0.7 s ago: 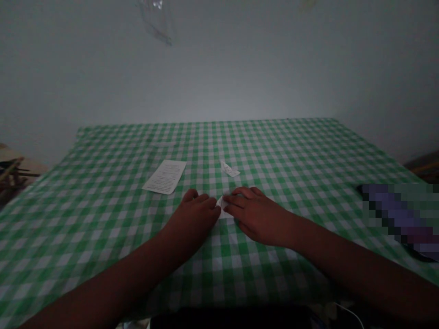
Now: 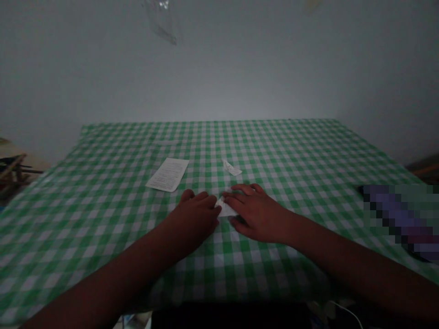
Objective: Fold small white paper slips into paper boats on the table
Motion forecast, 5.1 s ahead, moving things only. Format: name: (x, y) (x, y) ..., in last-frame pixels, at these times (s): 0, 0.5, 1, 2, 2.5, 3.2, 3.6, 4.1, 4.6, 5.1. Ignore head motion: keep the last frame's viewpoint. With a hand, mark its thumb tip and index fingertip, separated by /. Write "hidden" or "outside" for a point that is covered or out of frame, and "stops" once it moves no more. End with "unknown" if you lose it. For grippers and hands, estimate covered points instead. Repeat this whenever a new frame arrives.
white paper slip with folds: (224, 207) (223, 208) (222, 207) (223, 199) (219, 198) (219, 196) stops
left hand: (214, 220)/(218, 217) (215, 215)/(219, 208) (217, 217)/(221, 212) (220, 201)/(217, 206) (217, 199)/(221, 191) (215, 195)/(224, 189) (215, 194)/(223, 189) (217, 195)/(222, 189) (211, 195)/(220, 188) (205, 198)/(221, 193)
right hand: (231, 220)/(222, 202) (232, 217)/(221, 204) (231, 215)/(221, 206) (232, 209)/(226, 205) (231, 216)/(220, 203) (229, 216)/(219, 200) (230, 216)/(222, 198) (230, 216)/(221, 197) (238, 212)/(230, 200) (241, 206)/(238, 202)

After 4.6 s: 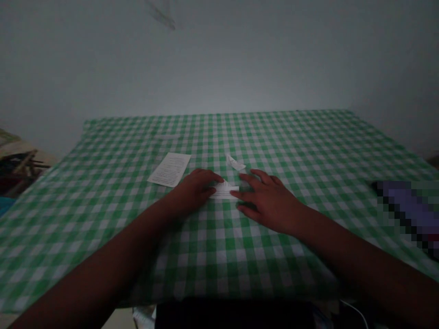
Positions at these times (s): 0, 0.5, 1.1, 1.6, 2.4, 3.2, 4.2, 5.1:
white paper slip with folds: (224, 191) (225, 190) (227, 190) (229, 194) (225, 197) (230, 201) (228, 198) (229, 197)
left hand: (214, 190)/(223, 183) (207, 193)/(224, 188) (215, 195)/(217, 196) (220, 205)/(225, 201) (212, 200)/(219, 188) (225, 206)/(227, 210) (215, 214)/(226, 211) (216, 217)/(225, 214)
right hand: (241, 208)/(233, 195) (245, 202)/(241, 198) (244, 198)/(240, 197) (239, 195)/(238, 196) (240, 202)/(235, 200) (236, 200)/(238, 201) (241, 195)/(243, 196) (240, 192)/(244, 192)

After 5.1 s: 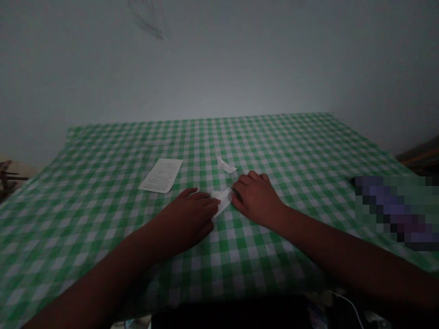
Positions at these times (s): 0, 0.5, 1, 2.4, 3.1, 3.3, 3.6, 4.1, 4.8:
white paper slip with folds: (222, 200) (223, 198) (228, 186) (224, 210) (224, 208) (225, 205) (223, 203) (223, 199) (216, 200)
left hand: (210, 220)/(218, 217) (215, 214)/(216, 218) (215, 205)/(221, 201) (205, 210)/(226, 211) (222, 221)/(225, 209) (219, 214)/(225, 213) (216, 208)/(224, 207) (217, 207)/(224, 206) (210, 201)/(218, 199)
right hand: (233, 194)/(237, 194) (231, 193)/(234, 194) (235, 194)/(235, 195) (236, 213)/(227, 205) (230, 212)/(229, 206) (229, 210)/(229, 207) (228, 202)/(234, 203) (229, 196)/(232, 192) (227, 221)/(214, 204)

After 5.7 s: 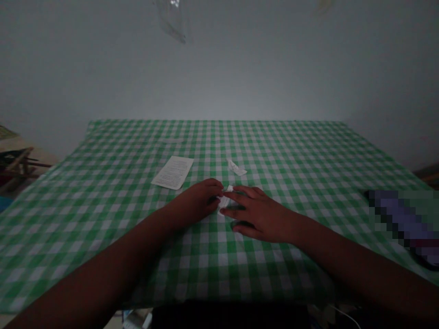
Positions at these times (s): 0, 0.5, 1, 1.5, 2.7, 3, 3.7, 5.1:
right hand: (236, 230)/(222, 214) (235, 230)/(223, 213) (236, 230)/(223, 214) (236, 229)/(221, 212) (242, 207)/(228, 194) (240, 208)/(227, 194) (235, 215)/(227, 194) (237, 206)/(225, 197)

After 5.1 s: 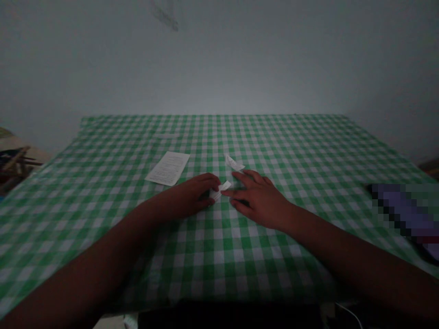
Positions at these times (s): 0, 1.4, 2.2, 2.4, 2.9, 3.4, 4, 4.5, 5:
left hand: (213, 201)/(221, 194) (219, 200)/(227, 195) (222, 195)/(226, 194) (222, 193)/(226, 193) (222, 194)/(226, 192) (223, 195)/(226, 193) (223, 193)/(225, 193) (218, 199)/(225, 190) (216, 199)/(226, 194)
right hand: (233, 203)/(222, 194) (232, 217)/(227, 190) (232, 217)/(226, 193) (232, 215)/(227, 190) (232, 212)/(224, 192) (238, 195)/(232, 180) (236, 199)/(228, 190) (239, 196)/(230, 184) (235, 205)/(226, 194)

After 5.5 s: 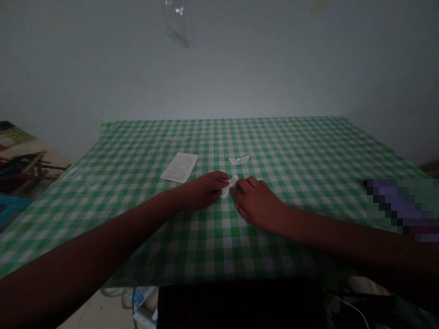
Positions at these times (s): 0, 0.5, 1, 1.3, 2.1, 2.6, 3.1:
right hand: (238, 204)/(231, 191) (231, 209)/(229, 201) (228, 210)/(225, 199) (227, 213)/(221, 204) (238, 199)/(231, 189) stops

